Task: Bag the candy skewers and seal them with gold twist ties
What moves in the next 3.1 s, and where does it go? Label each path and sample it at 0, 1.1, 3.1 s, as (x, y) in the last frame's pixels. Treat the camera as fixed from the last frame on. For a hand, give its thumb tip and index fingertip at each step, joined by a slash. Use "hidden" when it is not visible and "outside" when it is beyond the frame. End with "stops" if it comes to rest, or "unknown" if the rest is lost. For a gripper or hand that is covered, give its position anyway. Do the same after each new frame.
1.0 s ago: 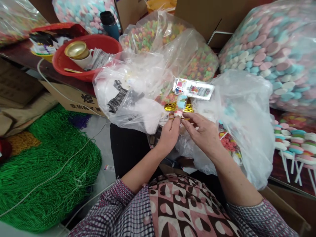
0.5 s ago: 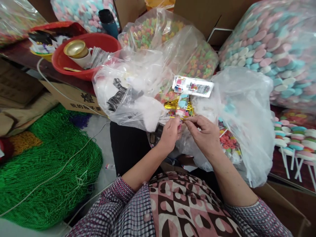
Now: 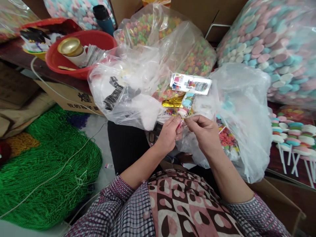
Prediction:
bagged pastel candy skewer: (186, 107) (195, 106) (209, 142)
right hand: (186, 120)/(186, 123) (189, 120)/(187, 123) (227, 117)/(221, 122)

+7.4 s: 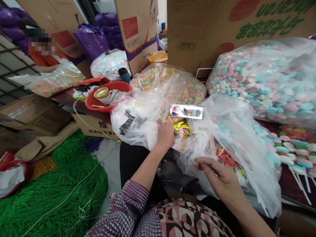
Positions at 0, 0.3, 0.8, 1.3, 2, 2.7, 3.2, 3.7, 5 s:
small clear printed candy bag: hidden (186, 132) (191, 128) (192, 130) (204, 149) (221, 156) (210, 143) (205, 141) (222, 142)
left hand: (172, 129)/(172, 128) (182, 127)/(181, 129) (185, 132)/(183, 132) (183, 128)/(184, 130) (199, 143)/(190, 149) (209, 148)/(199, 155) (198, 141)/(192, 149) (195, 138)/(189, 148) (213, 137)/(204, 147)
right hand: (200, 163)/(195, 162) (191, 125)/(192, 124) (194, 127)/(195, 134) unknown

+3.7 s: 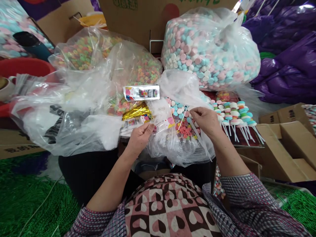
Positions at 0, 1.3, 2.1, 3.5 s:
pastel candy skewer: hidden (222, 115) (218, 108) (192, 139)
small clear printed candy bag: (164, 124) (176, 121) (169, 121) (172, 134)
left hand: (154, 124)/(151, 135) (168, 118)/(163, 130) (158, 118)/(157, 130) (170, 131)/(159, 141)
right hand: (192, 112)/(189, 112) (226, 126)/(226, 126) (227, 129)/(223, 128) (220, 143)/(219, 145)

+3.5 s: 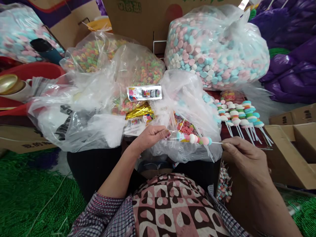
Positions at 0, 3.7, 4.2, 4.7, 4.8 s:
pastel candy skewer: (194, 139) hidden hidden (172, 130) (180, 130)
small clear printed candy bag: (173, 134) hidden hidden (149, 104) (164, 112)

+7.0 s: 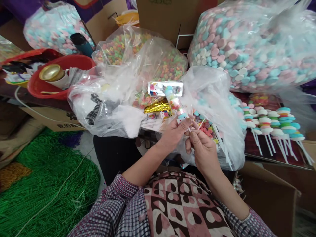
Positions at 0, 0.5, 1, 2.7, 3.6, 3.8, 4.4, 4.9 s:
pastel candy skewer: (175, 105) (185, 112) (182, 114) (198, 120) (155, 100) (137, 102) (140, 102) (142, 102)
small clear printed candy bag: (175, 105) (185, 112) (182, 114) (198, 120) (155, 100) (136, 100) (140, 100) (141, 101)
left hand: (191, 115)/(193, 119) (196, 126)/(191, 134) (186, 120)/(183, 123) unknown
right hand: (192, 131)/(186, 136) (197, 132)/(196, 122) (192, 137)/(188, 124) (188, 124)/(186, 116) (164, 104)/(163, 108) (166, 106)/(166, 108) (168, 103)/(166, 106) (169, 103)/(168, 106)

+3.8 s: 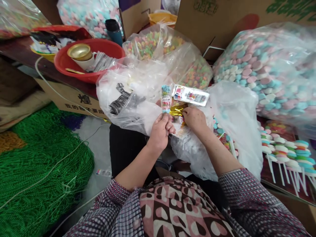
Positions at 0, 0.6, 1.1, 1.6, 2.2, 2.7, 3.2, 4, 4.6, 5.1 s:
pastel candy skewer: (166, 101) (169, 101) (170, 102) (187, 109) (209, 120) (200, 113) (204, 112) (192, 154) (214, 172) hidden
small clear printed candy bag: (166, 99) (169, 100) (170, 101) (187, 109) (210, 120) (200, 113) (204, 112) (192, 154) (214, 172) hidden
gold twist tie: hidden (186, 107) (187, 108) (182, 121) (194, 131) (191, 126) (193, 127) (196, 131) (204, 140) hidden
left hand: (169, 110)/(170, 118) (172, 111)/(172, 119) (173, 112)/(173, 120) (182, 123)/(183, 125) (192, 128)/(191, 138) (190, 121)/(191, 133) (194, 124)/(193, 128) (187, 110)/(196, 138) (206, 156)/(218, 162) (205, 136)/(206, 136)
right hand: (185, 111)/(183, 113) (189, 108)/(186, 111) (191, 109)/(188, 111) (185, 124)/(184, 127) (194, 130)/(193, 131) (193, 127)/(191, 128) (198, 129)/(196, 134) (199, 130)/(197, 135) (209, 140)/(208, 145) unknown

